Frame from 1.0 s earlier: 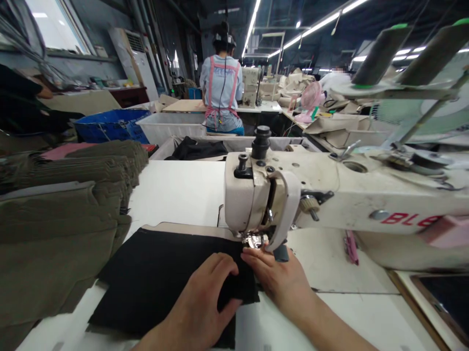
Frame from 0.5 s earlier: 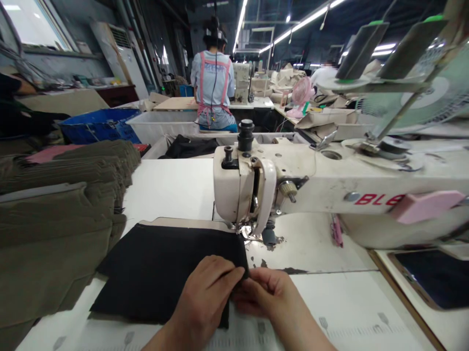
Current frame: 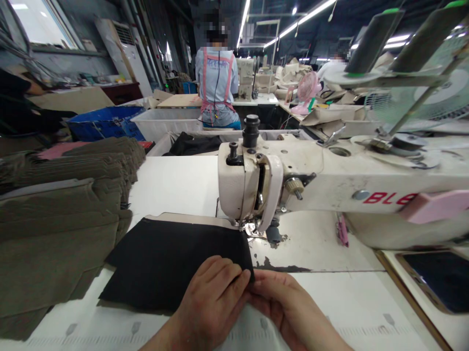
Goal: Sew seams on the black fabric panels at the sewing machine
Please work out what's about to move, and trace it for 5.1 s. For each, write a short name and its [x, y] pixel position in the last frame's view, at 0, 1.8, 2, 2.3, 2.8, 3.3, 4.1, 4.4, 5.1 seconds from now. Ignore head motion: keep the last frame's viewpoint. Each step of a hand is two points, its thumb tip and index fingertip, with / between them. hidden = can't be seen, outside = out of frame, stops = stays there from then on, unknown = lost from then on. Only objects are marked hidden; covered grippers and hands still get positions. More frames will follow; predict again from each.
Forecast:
black fabric panel with beige edge: [178, 261] [203, 285] [205, 280] [207, 281] [206, 286] [211, 278] [209, 280] [202, 301] [201, 306]
left hand: [246, 288]/[253, 278] [212, 244]/[221, 235] [219, 309]/[240, 284] [232, 308]/[251, 297] [236, 239]/[238, 244] [239, 226]/[238, 234] [207, 287]/[203, 311] outside outside
right hand: [250, 284]/[239, 281] [265, 276]/[256, 252] unknown

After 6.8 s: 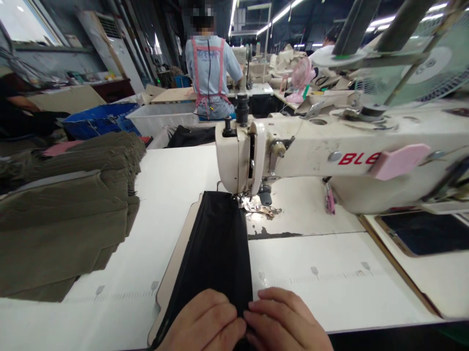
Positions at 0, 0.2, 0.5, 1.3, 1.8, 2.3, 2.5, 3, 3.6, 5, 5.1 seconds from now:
black fabric panel with beige edge: [209, 258] [212, 255] [212, 223] [209, 203] [204, 187] [191, 234] [189, 233] [187, 228] [184, 222] [183, 211] [183, 209]
left hand: [235, 330]/[247, 335] [240, 315]/[243, 301] [240, 265]/[250, 233] [224, 233]/[236, 231] [221, 208]/[229, 202] [218, 252]/[232, 239] [226, 243]/[244, 232] [239, 214]/[238, 218] [233, 207]/[235, 211] [238, 222]/[244, 223] [238, 218]/[245, 219]

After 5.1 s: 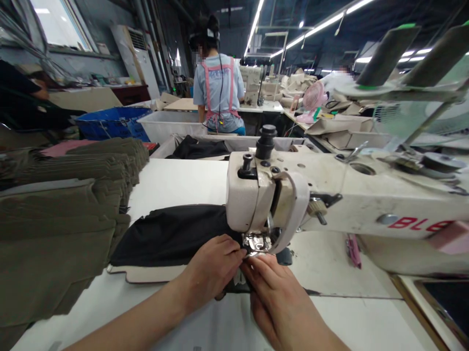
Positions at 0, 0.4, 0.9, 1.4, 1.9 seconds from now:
black fabric panel with beige edge: [178, 242] [176, 238] [176, 238] [172, 240] [174, 232]
left hand: [242, 262]/[250, 263] [240, 256]/[247, 259] [242, 254]/[247, 258] [238, 254]/[248, 258] [240, 237]/[243, 242]
right hand: [262, 299]/[237, 264] [265, 299]/[244, 262] [271, 299]/[247, 260] [269, 290]/[245, 257] [269, 288]/[248, 258]

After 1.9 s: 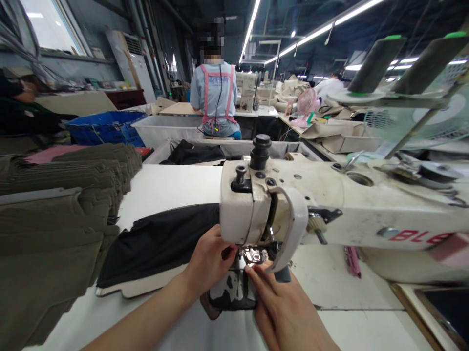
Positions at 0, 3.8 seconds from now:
black fabric panel with beige edge: [165, 246] outside
left hand: [235, 248]/[239, 253] outside/[111, 328]
right hand: [267, 304]/[245, 270] outside

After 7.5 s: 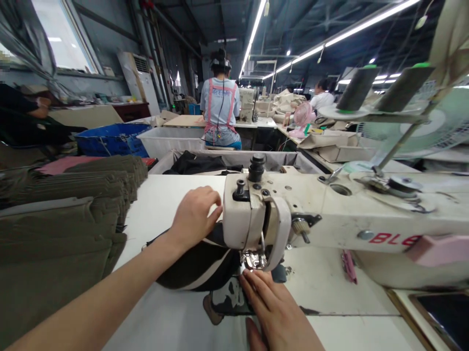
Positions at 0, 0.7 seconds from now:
black fabric panel with beige edge: [199, 261] [141, 317]
left hand: [222, 217]/[210, 225] [103, 299]/[140, 252]
right hand: [262, 323]/[239, 279] outside/[187, 308]

